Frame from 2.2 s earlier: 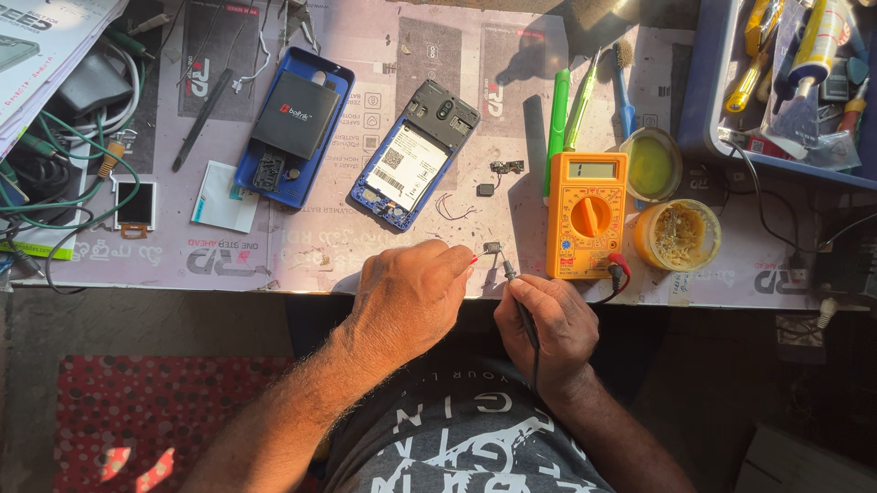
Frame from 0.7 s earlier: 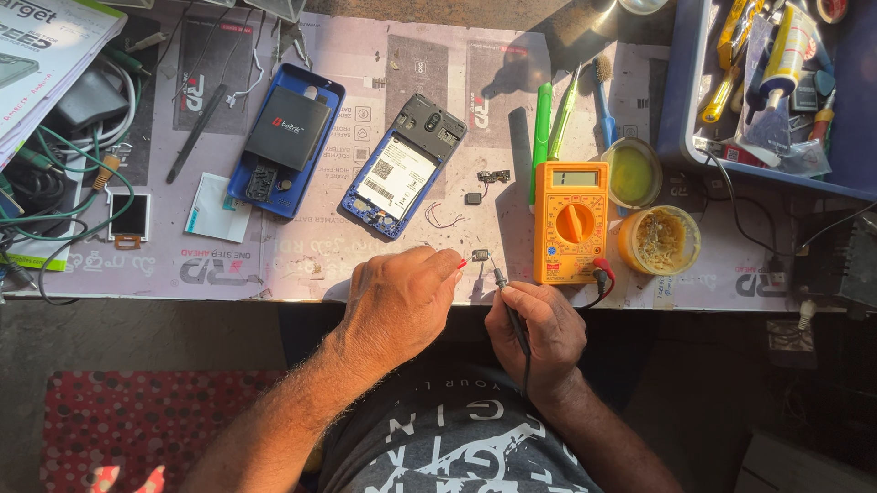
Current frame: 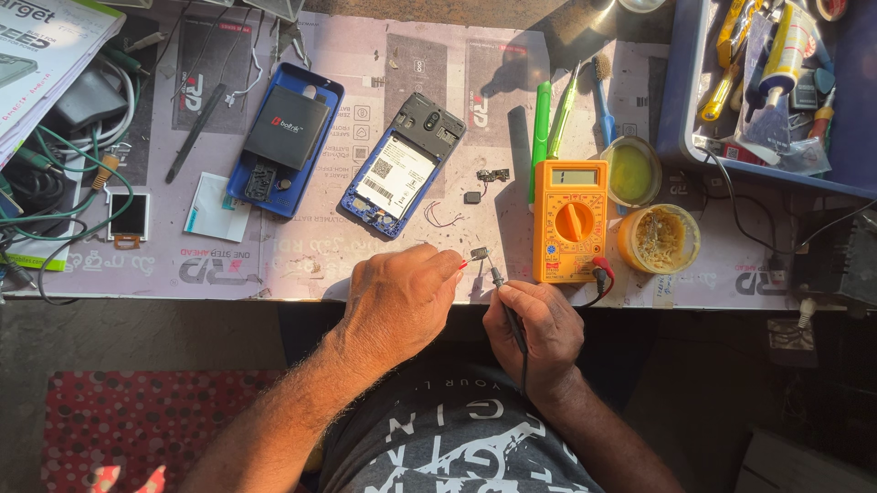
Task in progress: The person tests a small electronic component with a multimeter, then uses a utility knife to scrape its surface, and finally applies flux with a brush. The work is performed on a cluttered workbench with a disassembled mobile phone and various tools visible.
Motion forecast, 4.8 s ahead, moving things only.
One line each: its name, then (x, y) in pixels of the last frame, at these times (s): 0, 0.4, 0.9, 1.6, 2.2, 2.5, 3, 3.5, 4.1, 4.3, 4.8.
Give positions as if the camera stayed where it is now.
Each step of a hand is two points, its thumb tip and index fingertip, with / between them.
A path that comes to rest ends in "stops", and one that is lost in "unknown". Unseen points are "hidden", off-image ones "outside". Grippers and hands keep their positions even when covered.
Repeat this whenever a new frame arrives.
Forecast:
red multimeter probe: (460, 267) (460, 267) (460, 266) (460, 265) (460, 261) (460, 261) (460, 260) (459, 262) (448, 282) (551, 369) (732, 342)
black multimeter probe: (508, 311) (508, 310) (508, 310) (507, 308) (506, 306) (508, 306) (507, 308) (506, 309) (573, 356) (608, 369) (744, 376)
left hand: (456, 274)/(455, 267) (454, 273)/(455, 266) (454, 274)/(453, 265) (454, 274)/(453, 266) (455, 270)/(454, 263) (454, 269)/(453, 262) (453, 271)/(453, 262) (453, 272)/(454, 263) (458, 295)/(455, 280) (555, 387)/(548, 366) (553, 251)/(567, 210)
right hand: (490, 295)/(506, 289) (489, 294)/(505, 288) (489, 292)/(505, 288) (486, 293)/(503, 288) (489, 290)/(504, 285) (488, 290)/(503, 285) (488, 290)/(503, 285) (486, 293)/(504, 287) (542, 351)/(568, 351) (563, 404)/(602, 364) (714, 350)/(749, 352)

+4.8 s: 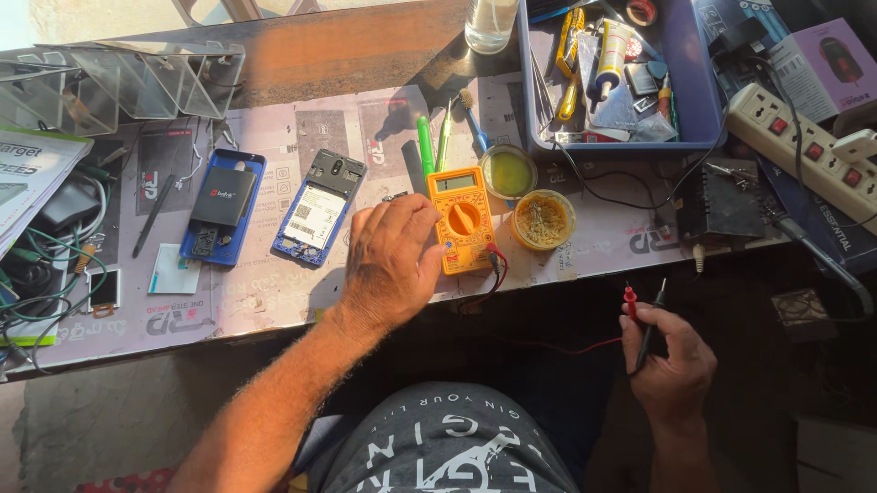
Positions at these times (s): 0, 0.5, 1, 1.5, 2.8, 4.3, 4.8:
orange digital multimeter: (462, 219) (470, 220) (461, 221) (455, 224) (459, 225) (517, 242) (642, 287)
left hand: (443, 251)/(437, 214) (460, 235)/(454, 191) (456, 286)/(436, 204) (453, 282)/(436, 163) (461, 289)/(446, 157) (500, 320)/(495, 188) (607, 380)/(599, 312)
right hand: (622, 316)/(643, 309) (619, 313)/(636, 304) (627, 319)/(640, 299) (462, 235)/(471, 220) (473, 210)/(470, 201) (562, 306)/(558, 244) (683, 318)/(656, 299)

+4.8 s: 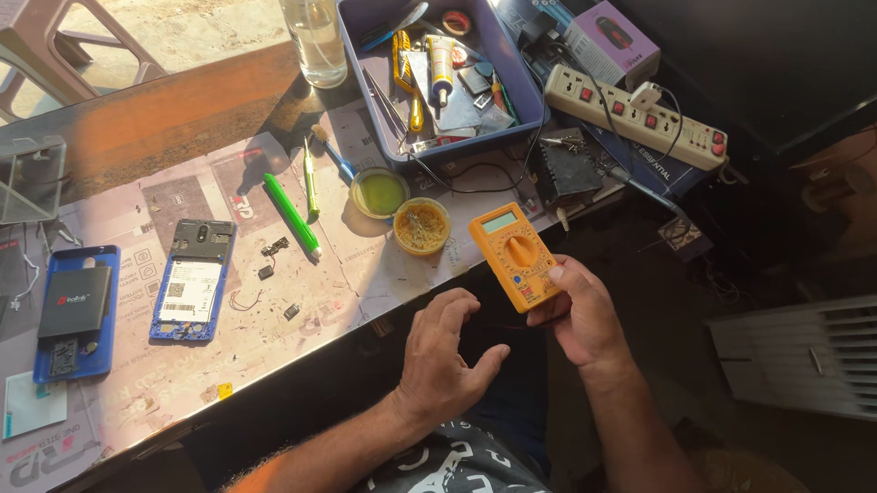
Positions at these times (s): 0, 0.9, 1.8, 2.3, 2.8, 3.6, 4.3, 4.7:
orange digital multimeter: (518, 256) (492, 388) (448, 286) (498, 248) (503, 207) (490, 203) stops
red multimeter probe: hidden hidden hidden (489, 331) (505, 304) hidden hidden hidden
open jar of yellow flux: (421, 226) (421, 226) (421, 226) (421, 226) (421, 226) (421, 226) (364, 273) (343, 275)
left hand: (509, 350)/(478, 291) (490, 354)/(484, 328) (452, 304)/(426, 249) (494, 215)/(473, 189) (502, 252)/(496, 223) (407, 360)/(395, 335) (199, 351)/(169, 350) (275, 345)/(252, 318)
right hand: (560, 271)/(537, 263) (568, 341)/(553, 326) (500, 418)/(498, 394) (513, 300)/(493, 270) (529, 234)/(506, 224) (499, 253)/(525, 243) (347, 300)/(367, 229) (339, 313)/(340, 256)

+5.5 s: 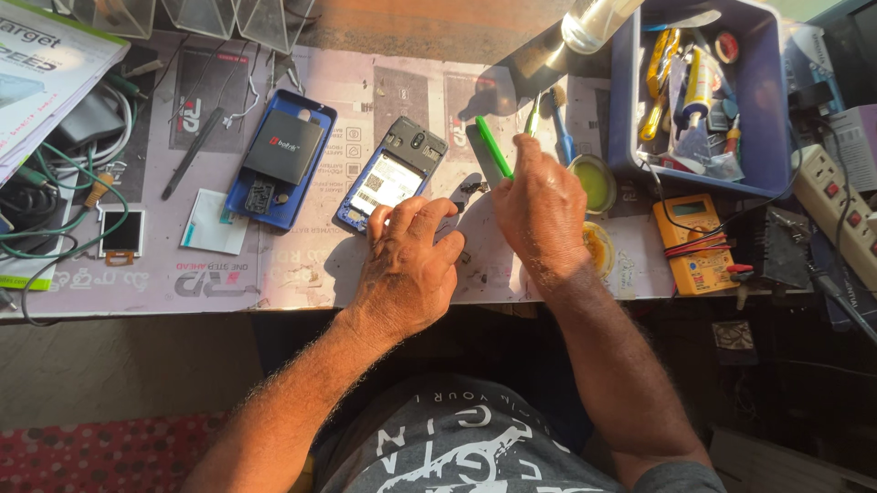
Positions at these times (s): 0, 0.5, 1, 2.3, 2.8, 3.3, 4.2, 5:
small rectangular electronic component: (467, 250) (467, 250) (467, 250) (459, 266) (461, 269) (470, 272) (464, 265) (465, 265)
green utility knife: (499, 157) (523, 273) (559, 279) (544, 341) (548, 332) (573, 309) (539, 312) (536, 306)
left hand: (445, 263)/(452, 252) (453, 271)/(465, 253) (454, 272)/(462, 254) (456, 280)/(455, 261) (465, 285)/(456, 268) (476, 287)/(460, 272) stops
right hand: (508, 179)/(519, 136) (530, 292)/(524, 270) (561, 302)/(548, 285) (552, 351)/(534, 335) (561, 346)/(549, 344) (578, 384)/(570, 281) (509, 300)/(513, 281) (507, 296)/(510, 279)

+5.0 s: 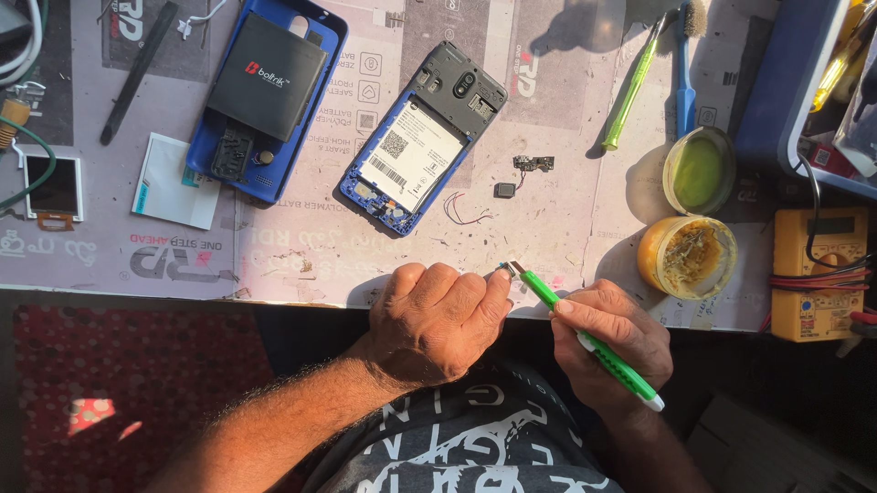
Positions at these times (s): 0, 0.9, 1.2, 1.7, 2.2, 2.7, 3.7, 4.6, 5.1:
green utility knife: (589, 338) (586, 341) (589, 340) (589, 340) (589, 343) (592, 341) (611, 362) (614, 370) (616, 363)
left hand: (506, 301)/(503, 274) (503, 304)/(500, 275) (503, 302)/(500, 275) (503, 305)/(500, 276) (501, 305)/(498, 276) (502, 309)/(499, 279) (500, 295)/(497, 256) (500, 294)/(506, 255) (501, 291)/(516, 261)
right hand: (553, 311)/(565, 304) (550, 312)/(560, 304) (550, 313)/(560, 305) (551, 313)/(561, 306) (549, 314)/(561, 307) (555, 311)/(569, 307) (578, 338)/(593, 320) (578, 340)/(597, 329) (581, 338)/(601, 322)

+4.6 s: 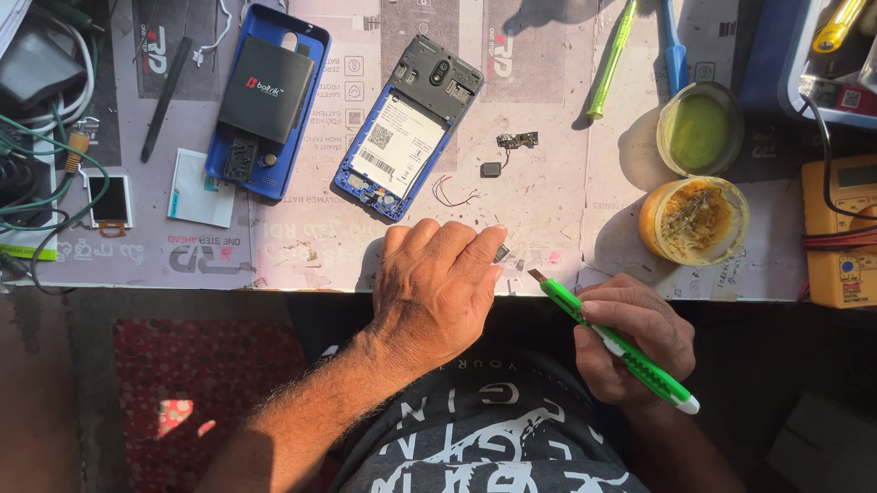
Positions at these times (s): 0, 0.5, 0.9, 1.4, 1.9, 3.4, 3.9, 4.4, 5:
green utility knife: (617, 344) (619, 336) (619, 330) (616, 330) (612, 330) (592, 328) stops
left hand: (498, 272)/(498, 233) (498, 270)/(509, 238) (510, 268)/(501, 241) (505, 269)/(494, 242) (504, 259)/(504, 235) (498, 280)/(505, 258) (503, 274)/(502, 262) stops
right hand: (582, 316)/(595, 301) (585, 314)/(600, 295) (586, 307)/(605, 288) (587, 308)/(604, 284) (581, 314)/(594, 284) (550, 304)/(568, 287) stops

